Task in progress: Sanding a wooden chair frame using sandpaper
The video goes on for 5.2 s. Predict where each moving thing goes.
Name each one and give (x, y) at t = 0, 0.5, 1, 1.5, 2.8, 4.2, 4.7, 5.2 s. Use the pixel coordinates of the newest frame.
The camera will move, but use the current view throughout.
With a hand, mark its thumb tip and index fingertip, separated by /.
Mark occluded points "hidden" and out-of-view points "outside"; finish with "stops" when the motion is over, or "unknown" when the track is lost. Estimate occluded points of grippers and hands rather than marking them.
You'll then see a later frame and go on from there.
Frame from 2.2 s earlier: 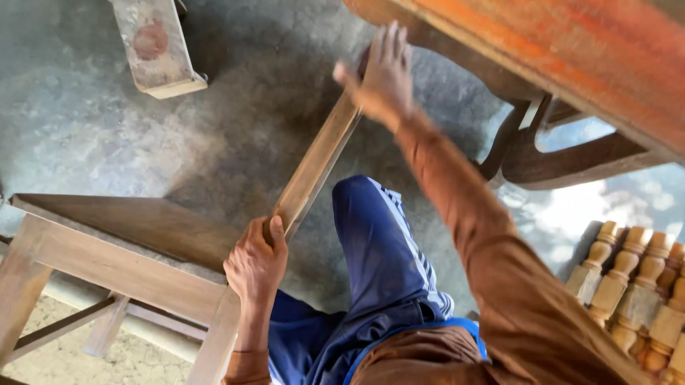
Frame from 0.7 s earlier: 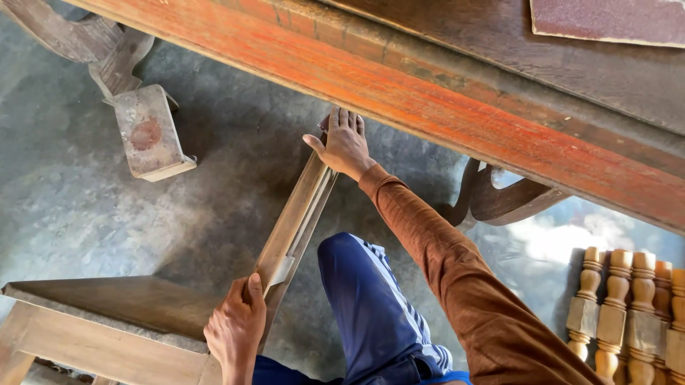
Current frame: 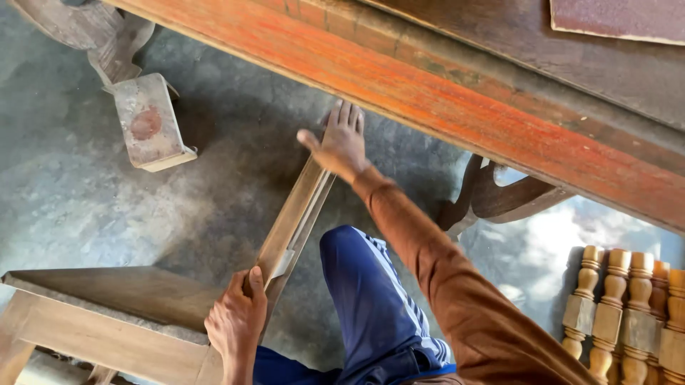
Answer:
folded reddish-brown sandpaper: (334, 120) (319, 151) (338, 108) (316, 171) (324, 141) hidden hidden hidden
left hand: (255, 273)/(251, 286) (251, 276)/(245, 288) (252, 278)/(245, 290) (257, 278)/(251, 285) (257, 282)/(253, 289) (253, 284)/(246, 292) (253, 290)/(249, 296) (255, 281)/(251, 290)
right hand: (299, 138)/(328, 122) (288, 160)/(327, 126) (300, 124)/(343, 93) (284, 180)/(322, 142) (300, 157)/(331, 121) (304, 202)/(297, 188) (320, 191)/(307, 177) (337, 127)/(338, 122)

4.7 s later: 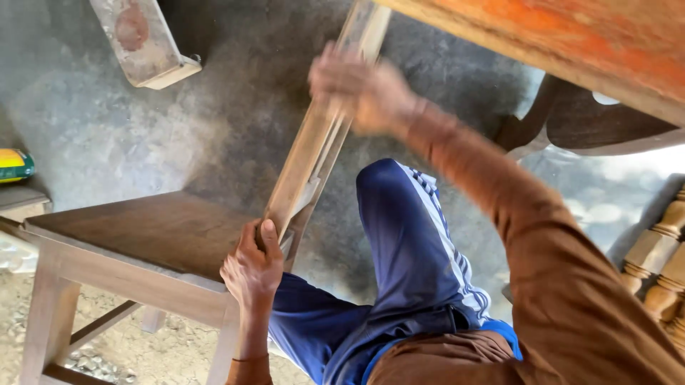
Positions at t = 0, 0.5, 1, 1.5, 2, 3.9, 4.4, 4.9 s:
folded reddish-brown sandpaper: hidden hidden hidden (349, 49) outside hidden (318, 153) hidden
right hand: (335, 111)/(319, 92) (357, 18)/(358, 10) (354, 36)/(343, 25) (344, 58)/(339, 34) (350, 24)/outside (319, 120)/(307, 97) (326, 153)/(309, 123) (364, 106)/(339, 90)

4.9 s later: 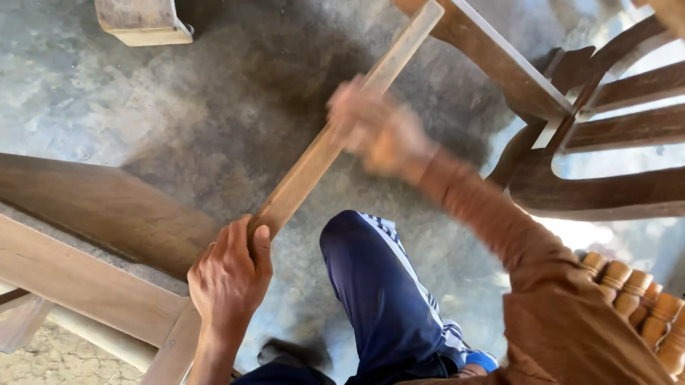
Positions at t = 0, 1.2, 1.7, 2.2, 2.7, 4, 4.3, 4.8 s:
folded reddish-brown sandpaper: hidden (398, 185) (348, 143) (371, 98) (344, 133) (417, 30) (414, 30) (412, 19)
left hand: (260, 224)/(244, 221) (258, 240)/(238, 219) (278, 236)/(247, 217) (274, 238)/(247, 212) (276, 237)/(245, 209) (276, 243)/(243, 210) (275, 245)/(242, 215) (269, 250)/(235, 220)
right hand: (376, 120)/(354, 98) (416, 170)/(410, 164) (334, 158)/(361, 126) (355, 123)/(375, 93) (339, 130)/(368, 99) (376, 81)/(402, 47) (395, 34)/outside (381, 28)/(416, 3)

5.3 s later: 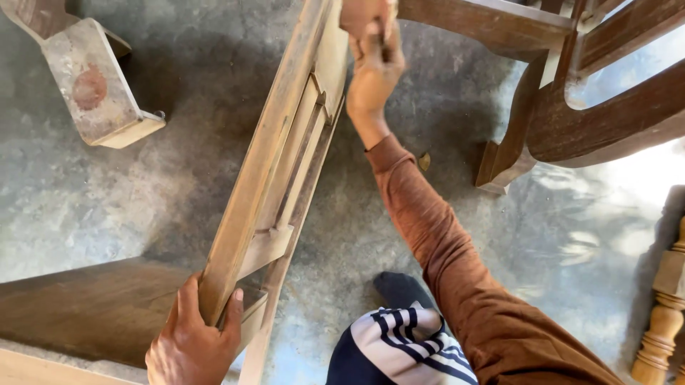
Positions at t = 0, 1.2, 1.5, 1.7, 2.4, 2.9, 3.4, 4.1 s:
folded reddish-brown sandpaper: (363, 15) (331, 27) (326, 24) (316, 64) (350, 34) (377, 12) (391, 207) (422, 207)
left hand: (233, 295)/(196, 278) (242, 298)/(202, 289) (241, 298)/(199, 287) (243, 297)/(205, 287) (254, 293)/(203, 279) (258, 297)/(202, 266) (371, 215)/(366, 209) (377, 75)/(358, 27)
right hand: (368, 32)/(374, 9) (317, 50)/(327, 17) (313, 45)/(324, 15) (309, 61)/(325, 30) (313, 54)/(319, 32) (377, 10)/outside (390, 182)/(389, 190) (435, 182)/(427, 186)

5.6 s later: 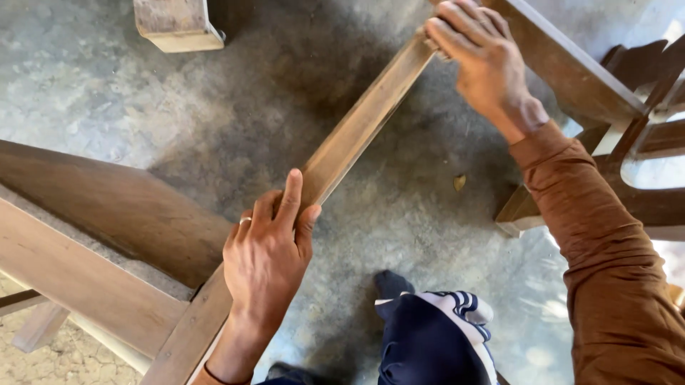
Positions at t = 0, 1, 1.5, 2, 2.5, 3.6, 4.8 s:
folded reddish-brown sandpaper: (441, 41) (451, 19) (456, 7) (474, 23) (492, 39) (400, 99) hidden
left hand: (312, 200)/(291, 172) (312, 201)/(294, 174) (308, 201)/(290, 175) (302, 203)/(286, 177) (304, 236)/(267, 199) (287, 267)/(247, 257) (277, 267)/(234, 265)
right hand: (448, 45)/(419, 28) (461, 35)/(437, 15) (466, 25)/outside (408, 90)/(389, 73) (498, 58)/(477, 30) (422, 106)/(393, 87) (416, 100)/(384, 94)

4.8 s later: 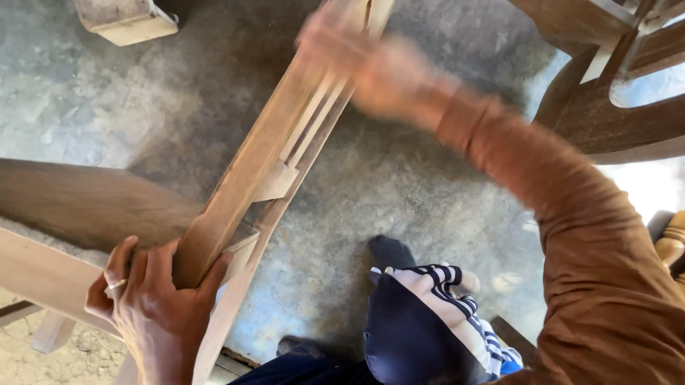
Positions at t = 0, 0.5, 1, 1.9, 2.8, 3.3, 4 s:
folded reddish-brown sandpaper: hidden (419, 5) (271, 152) (322, 72) (335, 82) (320, 90) (322, 80)
left hand: (227, 253)/(182, 257) (231, 253)/(183, 256) (230, 260)/(178, 229) (232, 261)/(183, 238) (228, 250)/(182, 229) stops
right hand: (346, 55)/(300, 57) (410, 40)/outside (239, 196)/(282, 137) (274, 103)/(337, 55) (316, 94)/(346, 62) (296, 115)/(321, 74) (296, 117)/(323, 74)

